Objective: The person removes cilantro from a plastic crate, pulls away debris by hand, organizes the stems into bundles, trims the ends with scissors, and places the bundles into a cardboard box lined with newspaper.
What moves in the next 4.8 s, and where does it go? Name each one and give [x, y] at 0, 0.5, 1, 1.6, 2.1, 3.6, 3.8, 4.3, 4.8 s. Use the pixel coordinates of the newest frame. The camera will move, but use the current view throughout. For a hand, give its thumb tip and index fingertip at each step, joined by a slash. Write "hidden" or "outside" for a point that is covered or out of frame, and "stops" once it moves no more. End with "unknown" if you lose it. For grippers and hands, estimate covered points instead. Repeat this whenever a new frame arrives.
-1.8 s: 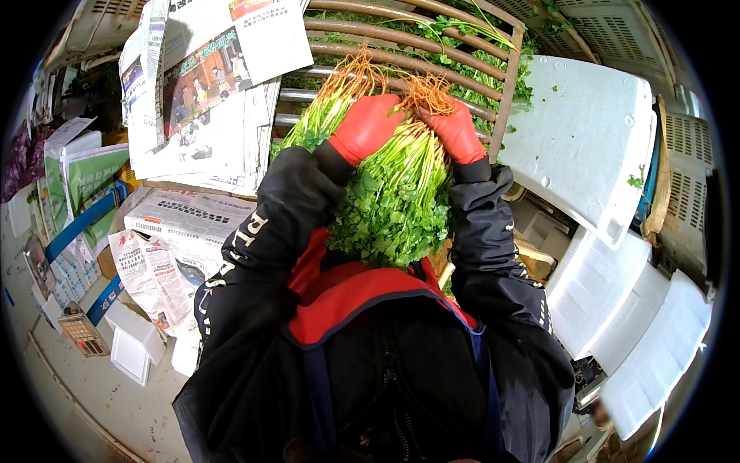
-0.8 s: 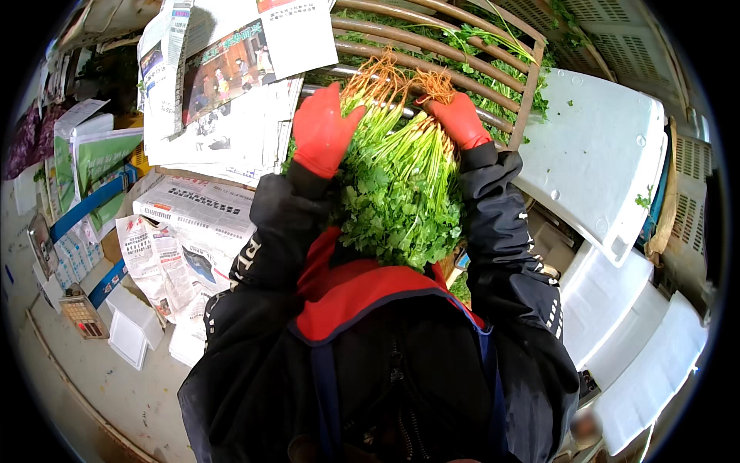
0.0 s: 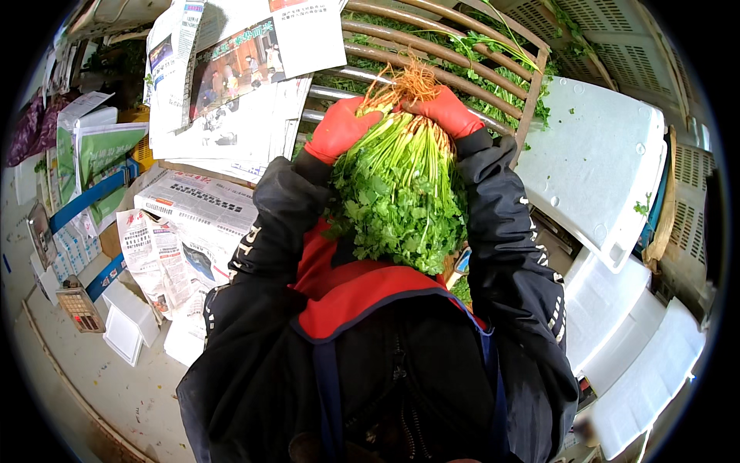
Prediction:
large cilantro bunch with orange roots: [409, 171] [410, 170] [410, 178] [415, 194] [497, 55] [433, 227] [434, 243] [407, 165] [424, 166]
left hand: [382, 117]/[379, 108] [389, 116]/[386, 107] [393, 128]/[383, 111] [426, 152]/[398, 121] [297, 192]/[276, 157] [420, 174]/[436, 148] [469, 199]/[482, 189] [413, 152]/[398, 129] [409, 158]/[382, 129]
right hand: [402, 106]/[398, 96] [405, 109]/[398, 93] [403, 112]/[399, 94] [397, 114]/[402, 96] [578, 105]/[570, 87] [463, 263]/[456, 244] [470, 265]/[478, 242] [419, 88]/[422, 82] [491, 149]/[500, 135]

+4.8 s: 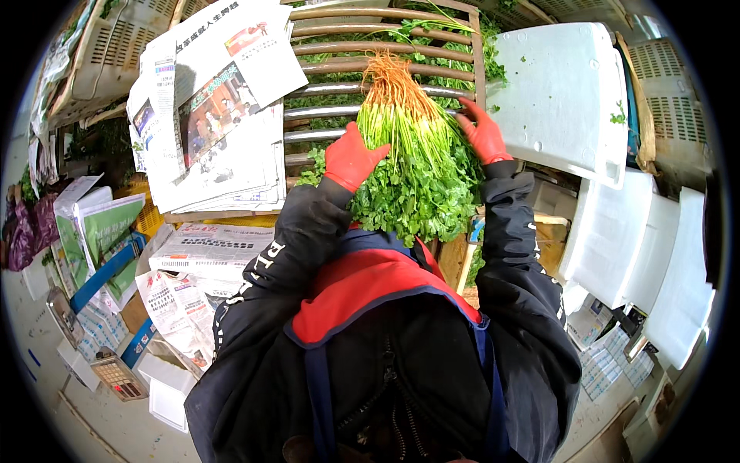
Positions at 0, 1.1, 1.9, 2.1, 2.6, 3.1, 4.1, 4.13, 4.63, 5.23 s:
large cilantro bunch with orange roots: [405, 150] [385, 142] [385, 142] [385, 142] [385, 142] [378, 140] [396, 143] [396, 143] [395, 150] [405, 152]
left hand: [389, 149]/[358, 132] [451, 172]/[450, 148] [432, 174]/[441, 154] [439, 170]/[452, 148] [438, 173]/[445, 154] [428, 187]/[437, 173] [362, 141]/[350, 123] [347, 132]/[330, 115] [371, 137]/[347, 145] [404, 141]/[367, 131]
right hand: [459, 116]/[463, 102] [454, 122]/[456, 122] [452, 144]/[454, 139] [456, 150]/[456, 143] [436, 108]/[436, 107] [409, 114]/[418, 102] [459, 108]/[462, 98] [462, 117]/[466, 108] [433, 132]/[441, 114] [434, 133]/[435, 109]

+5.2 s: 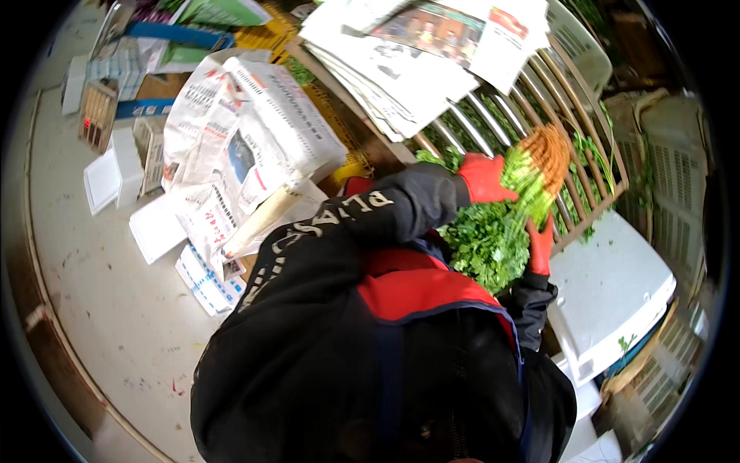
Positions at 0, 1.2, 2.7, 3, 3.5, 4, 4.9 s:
large cilantro bunch with orange roots: [509, 208] [253, 143] [228, 152] [233, 151] [245, 153] [260, 141] [297, 278]
left hand: [513, 201]/[494, 166] [271, 147]/[260, 153] [284, 140]/[282, 126] [282, 139]/[282, 124] [289, 133]/[288, 120] [293, 136]/[288, 132] [418, 304]/[429, 303]
right hand: [528, 217]/[542, 205] [282, 133]/[284, 102] [281, 141]/[278, 124] [280, 133]/[284, 122] [291, 174]/[287, 150] [269, 212]/[269, 192] [398, 344]/[406, 341]

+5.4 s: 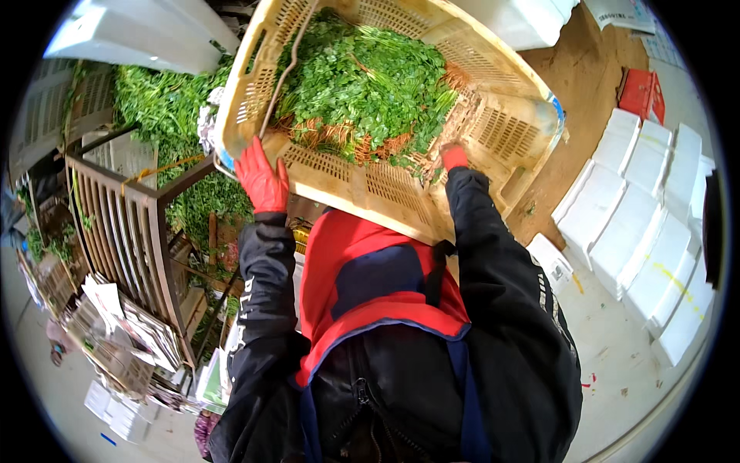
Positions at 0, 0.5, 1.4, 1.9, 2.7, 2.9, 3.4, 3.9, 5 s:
thin cilantro bunch with long roots: hidden hidden [386, 42] [390, 80] [354, 98] [364, 96] [369, 106] [374, 114] [424, 166]
bent metal crate handle: [289, 67] [289, 67] [305, 70] [259, 78] [300, 73] [301, 73] [301, 74] [298, 72] [285, 79]
left hand: [280, 157]/[255, 135] [273, 166]/[251, 148] [271, 165]/[256, 146] [224, 160]/[218, 160] [267, 143]/[261, 135] [271, 141]/[264, 131] [270, 142]/[262, 132] [268, 140]/[261, 129] [371, 155]/[363, 146]
right hand: [439, 151]/[442, 151] [425, 98]/[428, 90] [388, 40]/[390, 32] [381, 82]/[386, 72] [347, 102]/[346, 88] [351, 103]/[356, 92] [361, 97]/[356, 91] [365, 108]/[361, 100] [419, 144]/[410, 137]

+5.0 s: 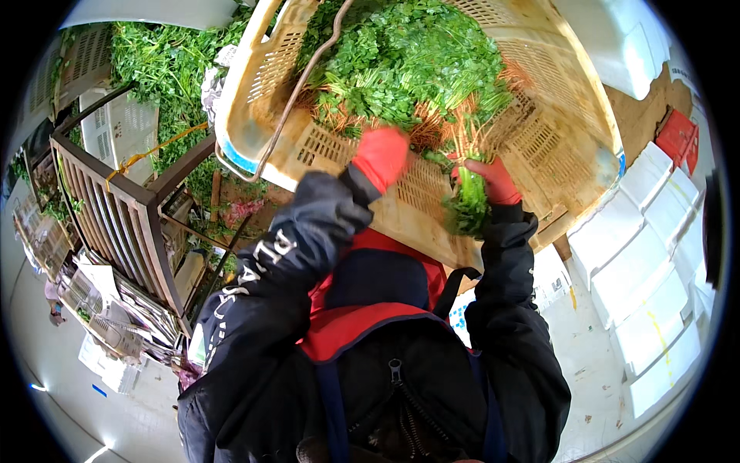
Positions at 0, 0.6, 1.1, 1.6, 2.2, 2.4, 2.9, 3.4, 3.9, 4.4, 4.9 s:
thin cilantro bunch with long roots: [468, 185] [367, 219] [362, 218] [364, 218] [361, 218] [360, 220] [343, 238] [253, 299] [188, 310] [172, 317] [157, 304]
left hand: [408, 154]/[400, 140] [379, 225]/[386, 203] [368, 219]/[371, 193] [370, 223]/[374, 196] [368, 223]/[375, 201] [365, 221]/[377, 202] [329, 221]/[340, 191] [232, 287]/[235, 270] [170, 305]/[172, 292] [147, 312]/[146, 290] [143, 304]/[135, 289]
right hand: [470, 160]/[459, 145] [329, 102]/[315, 70] [351, 38]/[330, 25] [336, 38]/[335, 35] [370, 56]/[348, 40] [376, 86]/[371, 67] [355, 164]/[345, 159] [160, 110]/[181, 102] [124, 267]/[135, 254] [128, 288]/[133, 273] [126, 287]/[130, 276]

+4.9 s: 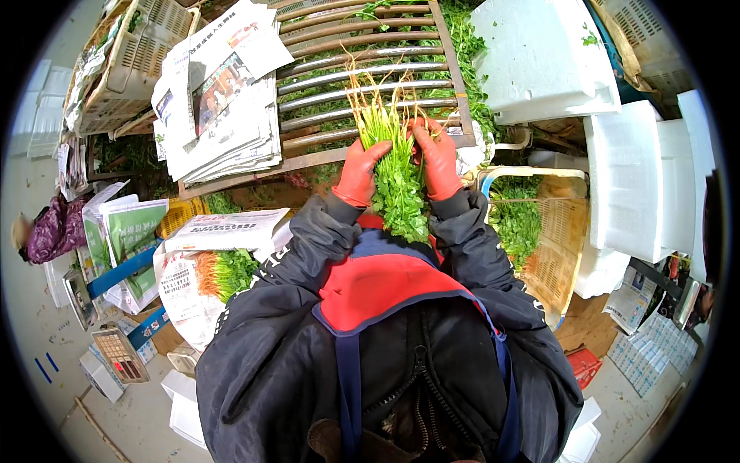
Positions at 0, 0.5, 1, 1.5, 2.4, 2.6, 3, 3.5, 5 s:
thin cilantro bunch with long roots: [393, 164] [390, 166] [396, 170] [400, 176] [400, 172] [407, 179] [397, 182] [390, 194] [251, 307]
left hand: [390, 146]/[398, 133] [378, 143]/[389, 139] [396, 154]/[404, 152] [387, 146]/[393, 149] [390, 143]/[402, 147] [398, 152]/[408, 158] [394, 161]/[409, 168] [409, 180]/[413, 176] [244, 308]/[247, 309]
right hand: [416, 127]/[409, 126] [456, 111]/[436, 116] [403, 124]/[398, 126] [433, 120]/[416, 122] [412, 125]/[406, 128] [404, 131]/[395, 126] [390, 138]/[383, 141] [395, 129]/[391, 135] [315, 234]/[301, 226]

